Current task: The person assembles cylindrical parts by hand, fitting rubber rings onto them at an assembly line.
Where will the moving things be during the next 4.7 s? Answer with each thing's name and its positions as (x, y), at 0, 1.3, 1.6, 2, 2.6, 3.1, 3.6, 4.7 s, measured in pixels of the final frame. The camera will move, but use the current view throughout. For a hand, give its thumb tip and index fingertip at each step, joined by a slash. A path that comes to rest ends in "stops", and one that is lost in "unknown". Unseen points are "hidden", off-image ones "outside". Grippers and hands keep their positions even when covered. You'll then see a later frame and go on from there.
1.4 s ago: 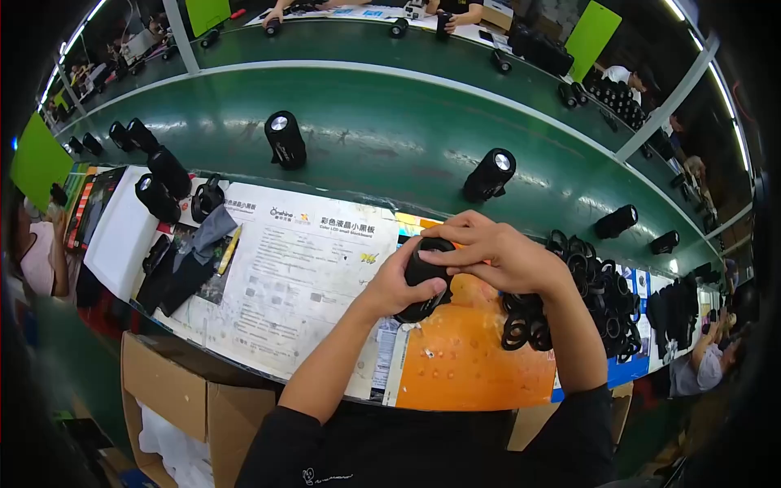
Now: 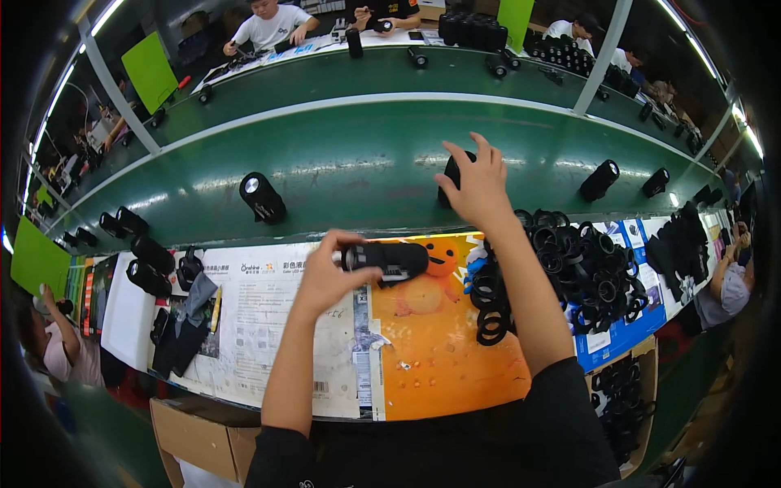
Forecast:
black cylindrical speaker: (384, 261) (422, 188) stops
black cylindrical speaker: (454, 179) (342, 276) (333, 276) (342, 281) (329, 281) (341, 283) (349, 285) (361, 285)
left hand: (377, 273)/(359, 243) (339, 270)/(342, 236) (318, 263)/(321, 238) (319, 284)/(348, 250) (288, 277)/(324, 242) (324, 288)/(348, 251) (330, 288)/(357, 255) (369, 281)/(369, 251)
right hand: (442, 175)/(450, 145) (362, 320)/(372, 272) (360, 317)/(381, 265) (362, 323)/(379, 276) (359, 323)/(376, 275) (361, 331)/(369, 287) (364, 330)/(371, 290) (498, 239)/(493, 236)

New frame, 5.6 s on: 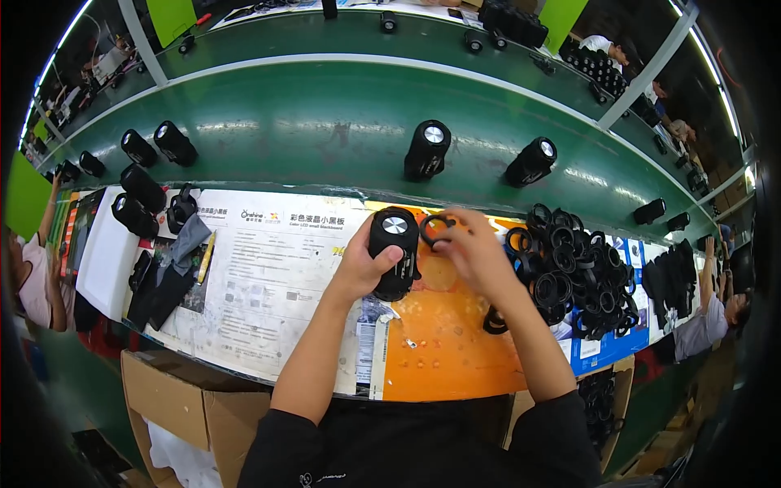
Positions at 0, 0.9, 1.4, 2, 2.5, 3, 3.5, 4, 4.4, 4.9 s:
black cylindrical speaker: (393, 253) (401, 258) (407, 262) (414, 252) (389, 138) (489, 157) stops
black cylindrical speaker: (427, 150) (427, 150) (427, 150) (427, 150) (517, 166) (434, 229) (385, 243) (388, 243) (377, 242) (380, 247)
black rubber ring: (437, 231) (412, 231) hidden hidden hidden hidden hidden hidden hidden hidden
left hand: (401, 247)/(399, 220) (424, 263)/(412, 218) (421, 269)/(410, 224) (401, 288)/(381, 237) (387, 148)/(384, 110) (401, 224)/(405, 198) (379, 230)/(377, 201) (372, 244)/(382, 203) (368, 236)/(364, 201) (366, 246)/(382, 215)
right hand: (444, 244)/(445, 231) (438, 252)/(400, 237) (385, 231)/(374, 214) (414, 171)/(415, 158) (484, 170)/(506, 134) (418, 256)/(450, 206) (381, 296)/(403, 248) (382, 302)/(400, 253) (381, 298)/(403, 251) (380, 306)/(396, 258)

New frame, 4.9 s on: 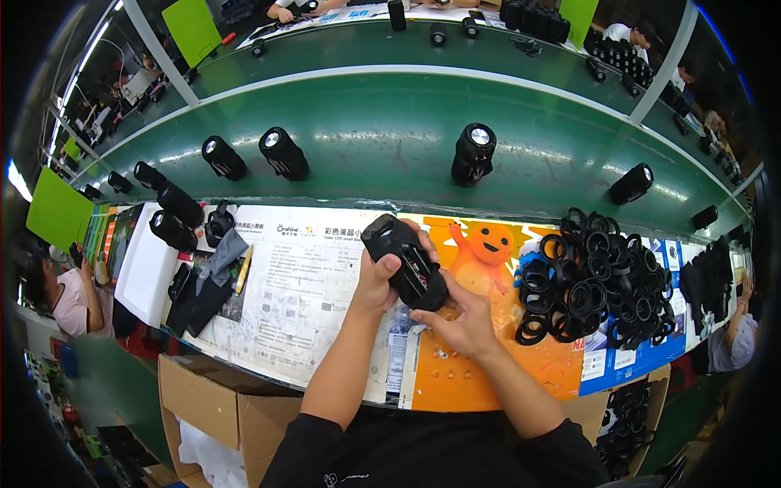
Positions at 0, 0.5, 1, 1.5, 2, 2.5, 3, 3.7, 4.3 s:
black cylindrical speaker: (404, 262) (404, 266) (416, 265) (423, 266) (432, 267) (437, 269) (439, 271) (436, 291) (444, 224)
black rubber ring: hidden hidden hidden (471, 278) (485, 265) (439, 239) (441, 245) hidden hidden
left hand: (396, 259)/(414, 227) (400, 258)/(413, 232) (426, 263)/(431, 229) (430, 261)/(430, 231) (449, 266)/(439, 233) (459, 274)/(444, 233) (456, 275)/(444, 229) (462, 289)/(457, 267) (437, 225)/(429, 177)
right hand: (413, 317)/(430, 269) (412, 317)/(425, 273) (541, 268)/(542, 261) (472, 296)/(478, 280) (492, 282)/(491, 272) (453, 251)/(446, 243) (466, 268)/(427, 248) (394, 246)/(393, 261) (485, 214)/(465, 212)

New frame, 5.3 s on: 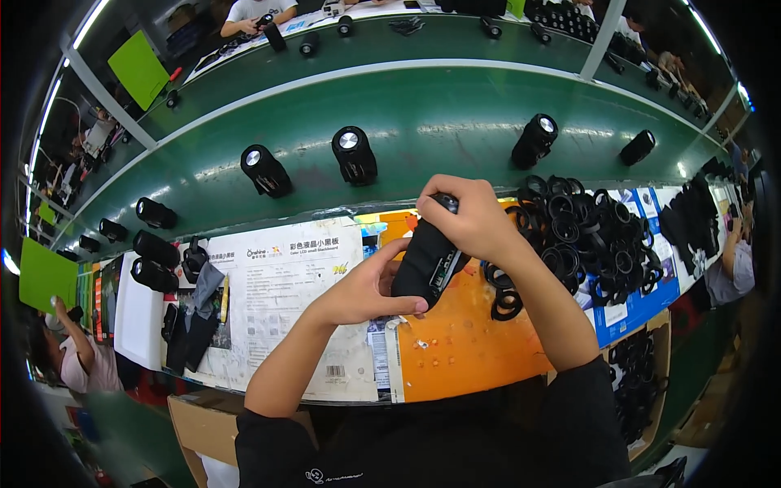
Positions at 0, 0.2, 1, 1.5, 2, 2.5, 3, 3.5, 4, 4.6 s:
black cylindrical speaker: (430, 254) (437, 270) (383, 148) (515, 145) stops
black cylindrical speaker: (354, 155) (354, 155) (462, 144) (380, 228) (358, 258) (356, 263) (365, 264) (380, 267) (370, 271) (381, 271)
black rubber ring: hidden hidden hidden hidden hidden hidden hidden hidden (439, 235) (388, 236)
left hand: (426, 307)/(420, 244) (432, 321)/(422, 257) (400, 159)/(369, 130) (386, 223)/(364, 188) (350, 247)/(350, 217) (333, 268)/(361, 224) (334, 266)/(363, 230) (374, 263)/(384, 232) (379, 266)/(384, 231) (413, 270)/(400, 232)
right hand: (423, 201)/(427, 203) (420, 219)/(425, 216) (447, 135)/(454, 113) (398, 268)/(409, 219) (381, 299)/(389, 250) (380, 310)/(383, 267) (379, 311)/(384, 277) (517, 218)/(501, 211) (444, 254)/(438, 239) (404, 243)/(397, 237)

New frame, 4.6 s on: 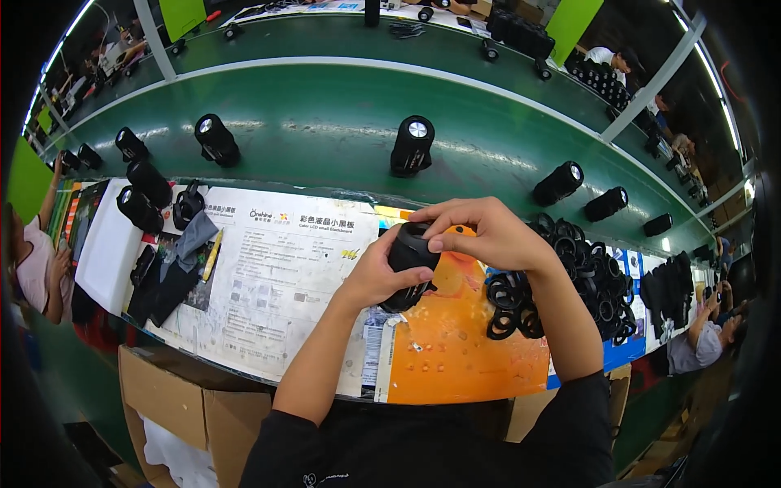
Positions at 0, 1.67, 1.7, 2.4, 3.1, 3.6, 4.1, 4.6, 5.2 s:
black cylindrical speaker: (409, 265) (414, 243) (416, 235) (471, 156) (591, 192) stops
black cylindrical speaker: (412, 145) (412, 145) (412, 145) (543, 168) (368, 256) (374, 257) (370, 255) (369, 259) (374, 267)
left hand: (432, 272)/(420, 232) (419, 253)/(415, 215) (415, 244)/(416, 203) (477, 166)/(461, 132) (381, 254)/(369, 216) (359, 260)/(380, 222) (345, 255)/(366, 217) (350, 269)/(374, 228) (358, 276)/(383, 242)
right hand: (435, 242)/(427, 236) (440, 213)/(417, 211) (450, 225)/(425, 221) (524, 173)/(540, 140) (383, 302)/(389, 249) (381, 307)/(400, 250) (378, 310)/(396, 253) (378, 315)/(384, 275) (378, 318)/(388, 276)

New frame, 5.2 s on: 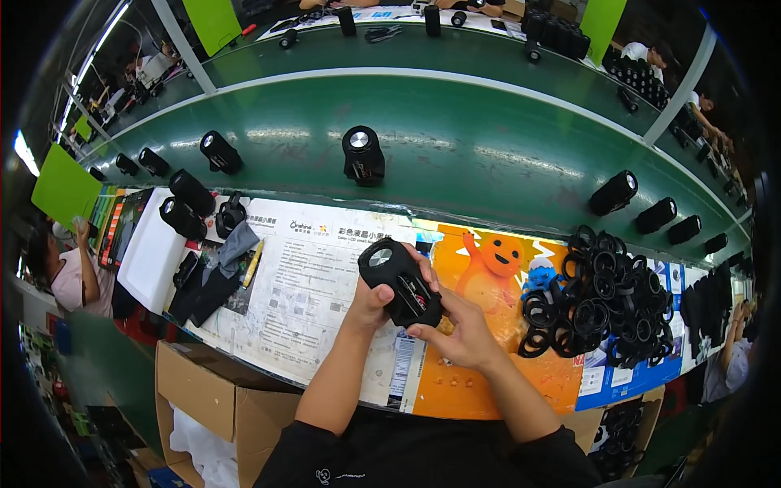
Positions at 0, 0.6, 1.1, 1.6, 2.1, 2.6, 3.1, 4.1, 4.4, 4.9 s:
black cylindrical speaker: (400, 284) (412, 281) (419, 278) (415, 278) (430, 283) (428, 286) (429, 287) (442, 284) (409, 189) (424, 154)
black cylindrical speaker: (362, 155) (362, 155) (362, 155) (362, 155) (362, 155) (362, 155) (362, 155) (362, 155) (473, 169) (480, 221)
black rubber ring: hidden hidden (502, 255) (507, 279) (445, 244) (441, 255) (441, 259) hidden hidden hidden
left hand: (388, 290)/(418, 257) (417, 281)/(421, 254) (423, 272)/(422, 239) (419, 260)/(426, 240) (450, 285)/(443, 251) (455, 289)/(450, 249) (456, 292)/(451, 238) (458, 319)/(440, 258) (403, 213)/(386, 171) (452, 174)/(442, 148)
right hand: (409, 331)/(423, 290) (511, 295)/(510, 280) (510, 262)/(520, 264) (515, 282)/(512, 269) (460, 251)/(458, 245) (459, 277)/(451, 263) (465, 285)/(428, 268) (412, 223)/(406, 218) (464, 174)/(482, 139) (481, 222)/(520, 172)

